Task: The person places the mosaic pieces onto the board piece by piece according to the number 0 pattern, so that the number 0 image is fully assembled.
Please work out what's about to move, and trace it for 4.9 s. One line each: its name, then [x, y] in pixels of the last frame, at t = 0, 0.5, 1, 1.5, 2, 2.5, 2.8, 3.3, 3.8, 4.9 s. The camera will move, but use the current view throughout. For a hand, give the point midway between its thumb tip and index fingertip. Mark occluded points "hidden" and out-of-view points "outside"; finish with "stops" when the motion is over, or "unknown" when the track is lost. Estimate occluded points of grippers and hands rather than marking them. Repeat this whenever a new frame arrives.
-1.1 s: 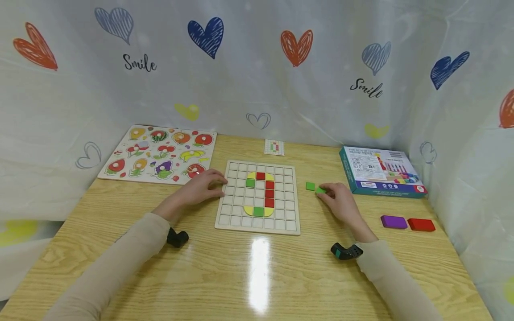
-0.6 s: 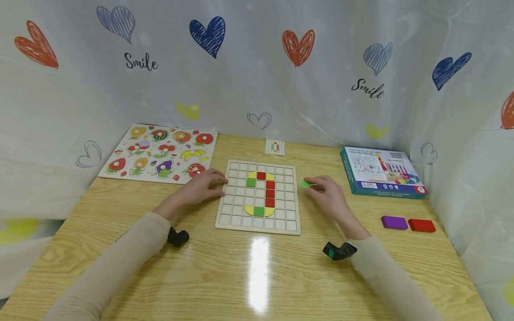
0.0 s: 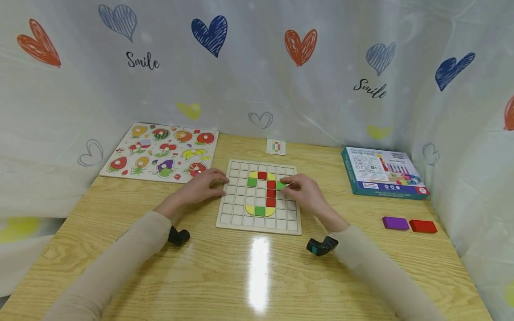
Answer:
green square mosaic tile: [280, 185] [261, 189] [253, 191] stops
right hand: [279, 186] [260, 189] [252, 191] [250, 192] [250, 192] [252, 190] [268, 191] [316, 189] [320, 186] [312, 187]

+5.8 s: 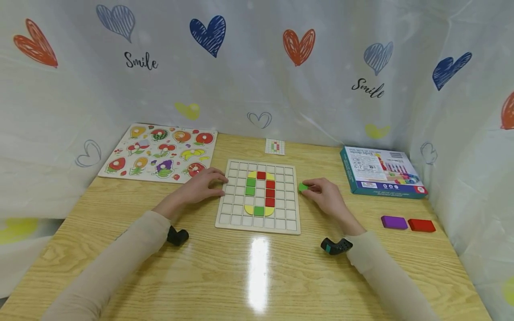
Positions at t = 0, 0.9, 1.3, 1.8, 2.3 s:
green square mosaic tile: [303, 187] [262, 197] [252, 199] stops
right hand: [301, 188] [261, 198] [251, 200] stops

